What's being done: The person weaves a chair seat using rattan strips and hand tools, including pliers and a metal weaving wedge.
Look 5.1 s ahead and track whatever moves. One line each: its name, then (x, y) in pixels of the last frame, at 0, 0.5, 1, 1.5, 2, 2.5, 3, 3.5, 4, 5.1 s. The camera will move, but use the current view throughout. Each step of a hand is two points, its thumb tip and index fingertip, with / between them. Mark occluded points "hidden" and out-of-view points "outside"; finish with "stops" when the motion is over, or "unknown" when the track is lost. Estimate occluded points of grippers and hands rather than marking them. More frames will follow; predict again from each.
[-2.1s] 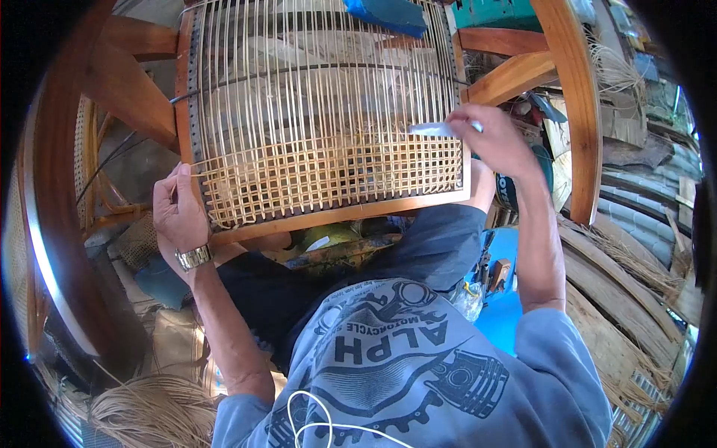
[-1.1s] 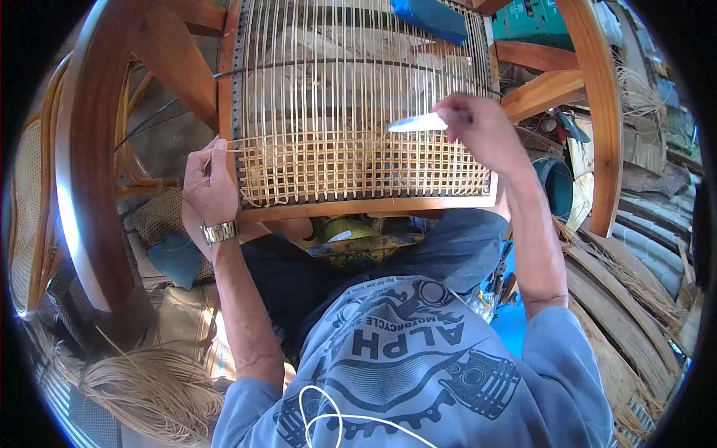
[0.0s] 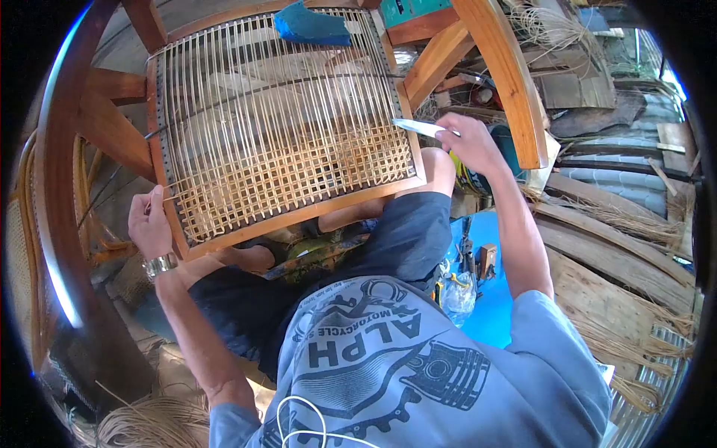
flat metal weaving wedge: (423, 129) (418, 147) (398, 156) (354, 158) (316, 160) (310, 146) (386, 145) (377, 155) (432, 134) (337, 180)
left hand: (152, 189)/(156, 201) (158, 188)/(161, 204) (159, 187)/(160, 203) (159, 191)/(161, 202) (158, 192)/(161, 203) (159, 191)/(162, 200) (159, 196)/(164, 208) (157, 197)/(162, 210) (152, 198)/(157, 211) (171, 212)/(180, 231)
right hand: (441, 132)/(440, 131) (433, 159)/(433, 158) (416, 170)/(417, 169) (375, 170)/(377, 167) (337, 170)/(339, 170) (335, 164)/(337, 164) (410, 156)/(408, 151) (398, 167)/(398, 165) (451, 146)/(450, 146) (358, 187)/(363, 175)

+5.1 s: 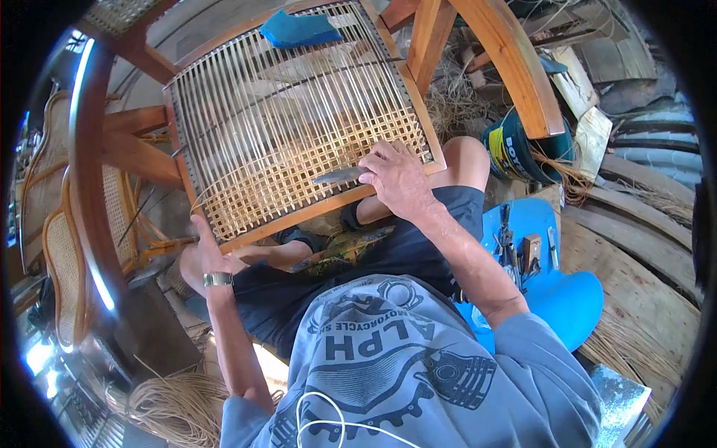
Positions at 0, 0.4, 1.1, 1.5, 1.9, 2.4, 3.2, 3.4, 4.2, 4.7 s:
flat metal weaving wedge: (342, 175) (345, 176) (401, 137) (415, 123) (433, 95) (414, 93) (400, 99) (395, 96) (382, 99) (460, 102)
thin rattan strip: (297, 146) (297, 146) (297, 146) (297, 146) (292, 145) (289, 146) (281, 152) (280, 151) (275, 152) (273, 154)
left hand: (199, 216)/(213, 230) (196, 219)/(217, 226) (200, 217)/(215, 220) (201, 214)/(213, 218) (201, 211)/(210, 220) (201, 211)/(211, 224) (200, 211)/(215, 226) (200, 210)/(213, 223) (201, 211)/(217, 225) (191, 220)/(193, 212)
right hand: (364, 181)/(367, 168) (362, 175)/(365, 169) (420, 148)/(418, 142) (394, 129)/(397, 122) (406, 112)/(406, 113) (394, 117)/(396, 116) (379, 123)/(384, 120) (375, 122)/(380, 119) (366, 124)/(372, 122) (433, 116)/(433, 113)

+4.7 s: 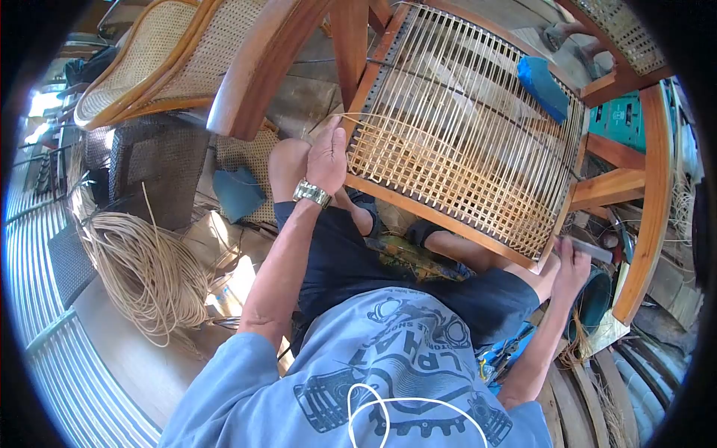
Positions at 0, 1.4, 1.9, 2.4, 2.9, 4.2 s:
flat metal weaving wedge: (587, 249) (416, 115) (535, 261) (580, 233) (580, 230) (589, 226)
thin rattan strip: (454, 151) (378, 101) (444, 159) (458, 160) stops
left hand: (339, 127)/(336, 119) (354, 111)/(347, 115) (345, 102)/(338, 111) (336, 99)/(328, 108) stops
right hand: (566, 240)/(566, 237) (384, 126)/(393, 130) (527, 262)/(523, 261) (561, 230)/(560, 227) (558, 225)/(562, 223) (562, 221)/(563, 217)

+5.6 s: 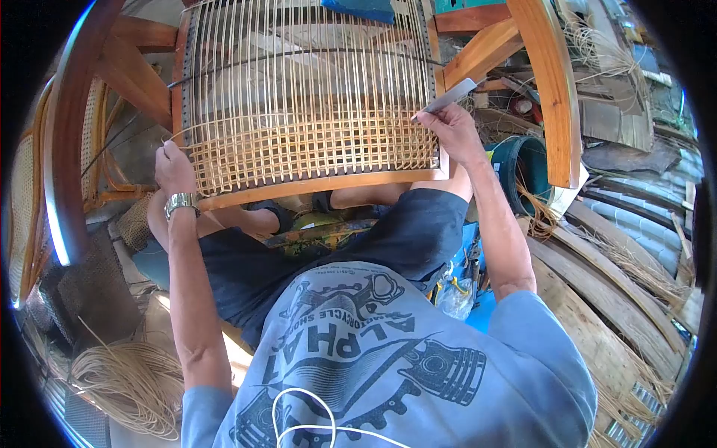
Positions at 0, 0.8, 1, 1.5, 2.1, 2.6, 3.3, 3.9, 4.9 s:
flat metal weaving wedge: (447, 99) (430, 99) (430, 100) (476, 132) (387, 146) (475, 152) (455, 122) (443, 113) (504, 124)
thin rattan strip: (291, 113) (286, 114) (287, 114) (307, 116) (297, 112) (312, 113) (304, 112) (291, 115) (303, 112)
left hand: (167, 140)/(173, 149) (167, 140)/(173, 149) (167, 139)/(173, 149) (168, 139)/(174, 148) (166, 142)/(172, 148) (187, 136)/(178, 132) (180, 132)/(175, 143) (178, 131)/(173, 141) (166, 149)/(169, 151)
right hand: (419, 114)/(418, 113) (403, 120)/(406, 121) (403, 121)/(406, 122) (444, 140)/(443, 139) (408, 170)/(411, 162) (446, 146)/(444, 146) (427, 118)/(430, 120) (413, 115)/(414, 115) (480, 119)/(479, 116)

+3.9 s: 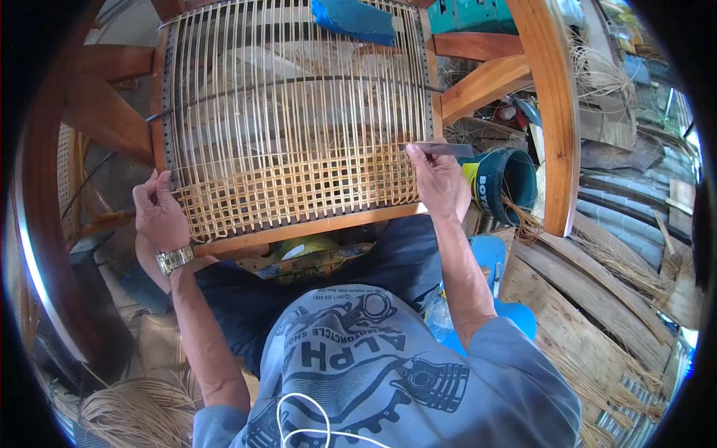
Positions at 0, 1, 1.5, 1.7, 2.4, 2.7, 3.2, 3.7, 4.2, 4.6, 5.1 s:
flat metal weaving wedge: (441, 149) (501, 158) (465, 141) (464, 141) (462, 121) (449, 110) (455, 106) (362, 187) stops
thin rattan strip: (286, 157) (300, 158) (300, 154) (299, 155) (286, 156) (281, 158) (287, 155) (186, 181) (157, 320) (369, 298) (372, 245)
left hand: (162, 174)/(158, 184) (153, 200)/(155, 200) (155, 186)/(156, 199) (156, 186)/(154, 200) (155, 182)/(152, 194) (156, 182)/(152, 192) (151, 183)/(148, 193) (113, 233)/(111, 231) (106, 339)/(112, 336) (303, 308)/(300, 290) (262, 261)/(252, 257)
right hand: (410, 150)/(412, 150) (477, 153)/(476, 149) (435, 144)/(434, 144) (435, 144)/(436, 143) (430, 126)/(431, 123) (412, 122)/(411, 124) (426, 120)/(428, 121) (384, 179)/(388, 158) (241, 300)/(247, 277) (443, 344)/(450, 316) (479, 253)/(478, 248)

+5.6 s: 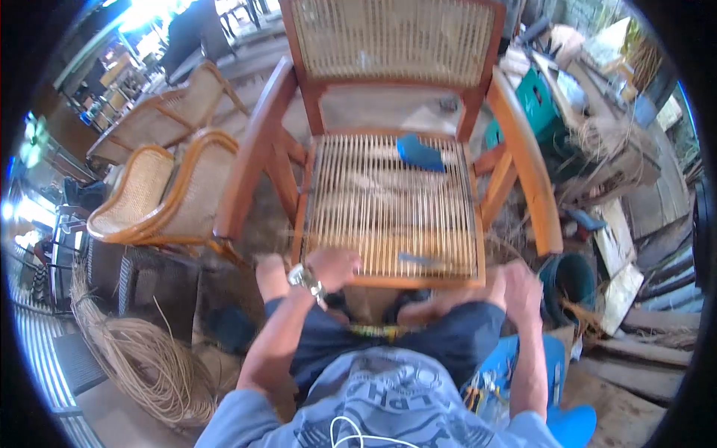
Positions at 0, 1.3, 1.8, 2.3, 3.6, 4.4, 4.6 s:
thin rattan strip: (431, 269) (415, 262) (384, 269) (384, 272) (384, 255) (395, 214) (396, 219)
left hand: (352, 274)/(352, 270) (387, 261)/(389, 262) (306, 244)/(312, 250) (368, 269)/(366, 269) (374, 247)/(369, 245) (387, 222)/(383, 224) (387, 220)/(384, 224)
right hand: (505, 278)/(504, 269) (434, 273)/(436, 269) (474, 264)/(476, 266) (396, 274)/(399, 271) (393, 267)/(393, 268) (402, 217)/(404, 217) (405, 221)/(408, 221)

